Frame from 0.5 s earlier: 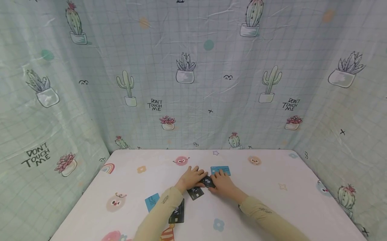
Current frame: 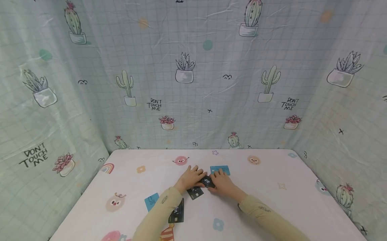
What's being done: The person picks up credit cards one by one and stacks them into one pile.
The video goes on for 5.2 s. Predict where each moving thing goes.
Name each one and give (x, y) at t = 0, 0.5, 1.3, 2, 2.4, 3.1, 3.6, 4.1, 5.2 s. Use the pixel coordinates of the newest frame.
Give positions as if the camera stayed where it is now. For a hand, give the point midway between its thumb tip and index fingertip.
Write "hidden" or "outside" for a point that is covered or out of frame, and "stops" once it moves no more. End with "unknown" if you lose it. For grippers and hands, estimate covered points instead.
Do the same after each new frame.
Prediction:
black VIP card: (207, 181) (208, 181) (209, 179) (212, 177) (214, 176) (216, 174) (219, 171) (221, 169) (221, 168)
left hand: (205, 180) (205, 180) (205, 180) (206, 179) (206, 178) (209, 175) (211, 172) (213, 170) (213, 170)
right hand: (208, 184) (210, 182) (212, 181) (213, 179) (215, 178) (218, 174) (223, 172) (225, 170) (225, 169)

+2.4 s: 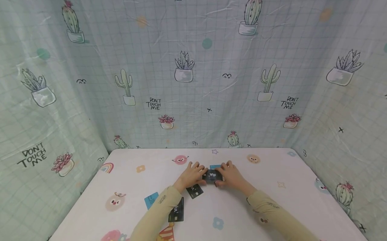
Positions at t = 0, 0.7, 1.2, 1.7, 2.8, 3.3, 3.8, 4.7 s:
black VIP card: (213, 175) (216, 173) (218, 170) stops
left hand: (206, 177) (209, 173) (211, 171) stops
right hand: (214, 176) (218, 173) (222, 171) stops

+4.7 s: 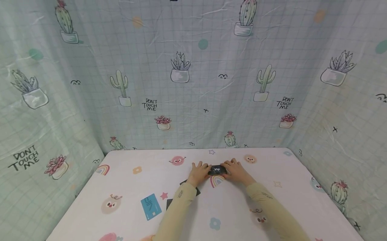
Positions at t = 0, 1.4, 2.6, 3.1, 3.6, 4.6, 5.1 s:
black VIP card: (197, 191) (197, 191) (197, 191) (197, 191) (197, 191) (189, 188) (189, 189)
left hand: (210, 171) (211, 170) (209, 172) (205, 179) (200, 187) (182, 190) (181, 187)
right hand: (221, 171) (221, 170) (222, 173) (219, 177) (213, 182) (197, 187) (193, 189)

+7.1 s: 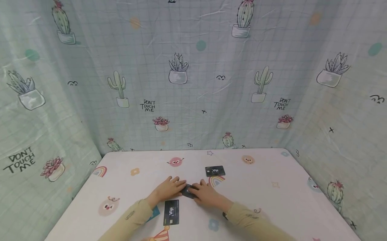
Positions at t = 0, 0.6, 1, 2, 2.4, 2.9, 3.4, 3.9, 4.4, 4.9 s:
black VIP card: (189, 191) (191, 192) (191, 193) (191, 194) (191, 193) (192, 192) (193, 191) (197, 190) (201, 187) (206, 181)
left hand: (183, 190) (184, 194) (183, 196) (188, 193) (187, 193) (188, 193) (188, 191) (191, 191) (196, 187) (200, 182)
right hand: (189, 195) (192, 197) (193, 196) (194, 194) (194, 194) (195, 193) (196, 192) (199, 191) (204, 187) (209, 182)

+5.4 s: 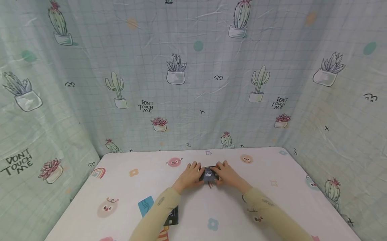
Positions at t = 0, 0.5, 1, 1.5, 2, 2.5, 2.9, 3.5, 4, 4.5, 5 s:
black VIP card: (209, 175) (211, 170) (213, 167) (214, 168) stops
left hand: (203, 176) (203, 172) (205, 168) (208, 169) (208, 171) (208, 171) (209, 171) (208, 173) (208, 173) (208, 172) (204, 175)
right hand: (212, 176) (214, 171) (216, 167) (219, 169) (219, 170) (219, 170) (219, 170) (219, 171) (220, 171) (221, 172) (221, 174)

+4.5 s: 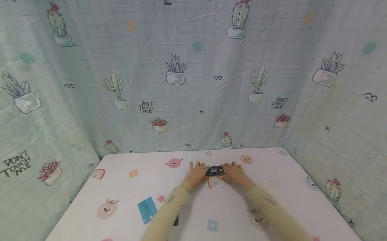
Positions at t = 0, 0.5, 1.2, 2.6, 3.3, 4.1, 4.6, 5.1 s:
left hand: (207, 173) (203, 176) (197, 192) (168, 204) (168, 209) (169, 216) (172, 214) (172, 212)
right hand: (221, 172) (221, 175) (215, 186) (180, 223) (177, 232) (184, 221) (184, 218) (184, 215)

